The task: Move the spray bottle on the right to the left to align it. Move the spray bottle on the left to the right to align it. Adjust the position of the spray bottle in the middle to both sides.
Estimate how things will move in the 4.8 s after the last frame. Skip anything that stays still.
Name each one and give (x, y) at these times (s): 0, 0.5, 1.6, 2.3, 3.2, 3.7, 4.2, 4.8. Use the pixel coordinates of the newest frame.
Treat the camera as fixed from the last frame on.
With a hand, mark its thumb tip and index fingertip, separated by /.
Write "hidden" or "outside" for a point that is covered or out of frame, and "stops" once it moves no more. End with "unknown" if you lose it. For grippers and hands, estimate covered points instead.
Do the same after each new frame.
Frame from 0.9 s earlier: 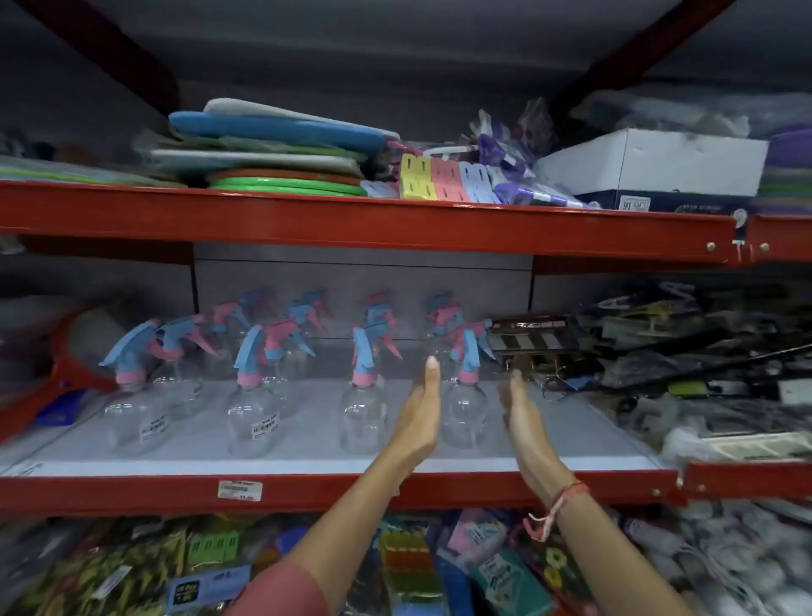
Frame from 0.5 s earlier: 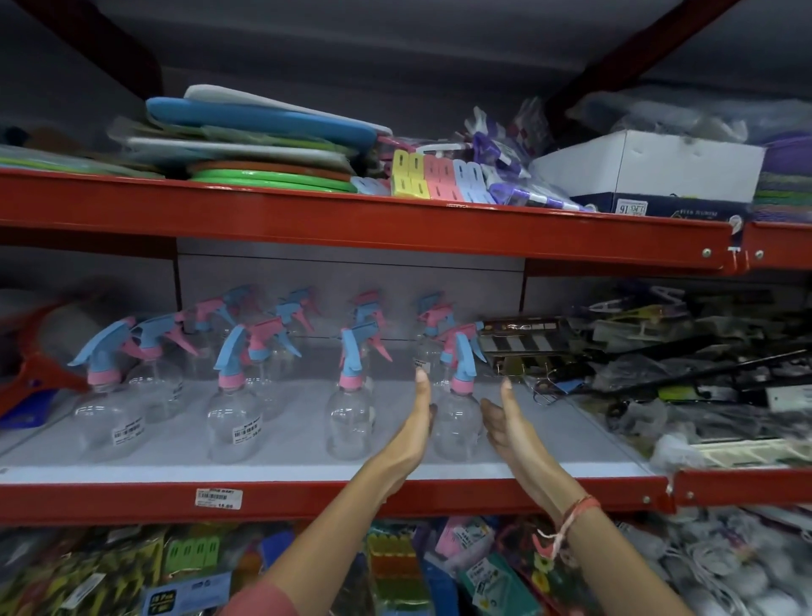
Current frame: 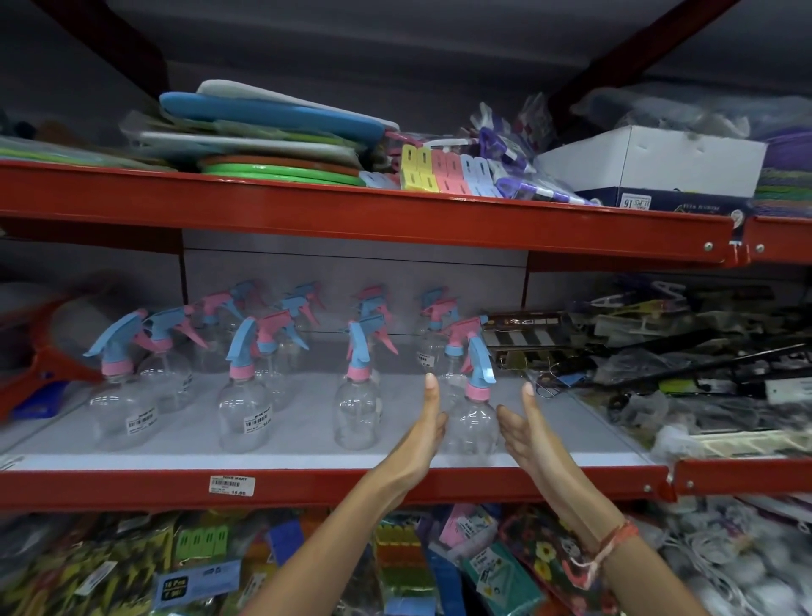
clear spray bottle with blue and pink trigger: (244, 394) (244, 394) (244, 394) (231, 402) (209, 410) stops
clear spray bottle with blue and pink trigger: (122, 389) (122, 389) (122, 389) (122, 389) (122, 389) (104, 405) (93, 409) (87, 409)
left hand: (434, 381)/(445, 402) (311, 373)/(327, 377) (221, 381)/(274, 398) (150, 368)/(206, 392) (19, 358)/(66, 369) outside/(69, 399) outside/(63, 400) outside/(18, 379)
right hand: (520, 388)/(493, 408) (407, 375)/(401, 373) (368, 388)/(340, 394) (244, 372)/(257, 388) (112, 369)/(137, 373) (86, 382)/(126, 395) (99, 369)/(130, 378) (128, 399)/(125, 402)

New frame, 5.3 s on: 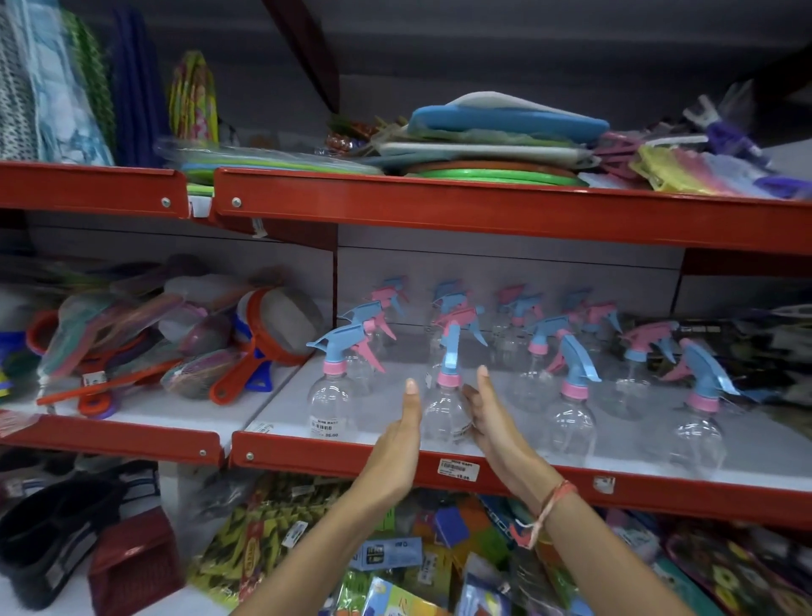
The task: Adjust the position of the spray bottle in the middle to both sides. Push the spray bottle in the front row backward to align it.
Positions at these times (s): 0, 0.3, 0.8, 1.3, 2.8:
clear spray bottle with blue and pink trigger: (572, 411) (572, 411) (572, 411) (573, 411) (595, 415)
left hand: (417, 382)/(429, 403) (425, 370)/(435, 381) (460, 377)/(479, 378) (563, 382)/(540, 404) (736, 399)/(687, 407)
right hand: (476, 371)/(455, 385) (486, 387)/(472, 392) (600, 397)/(558, 399) (616, 383)/(573, 397) (777, 411)/(715, 412)

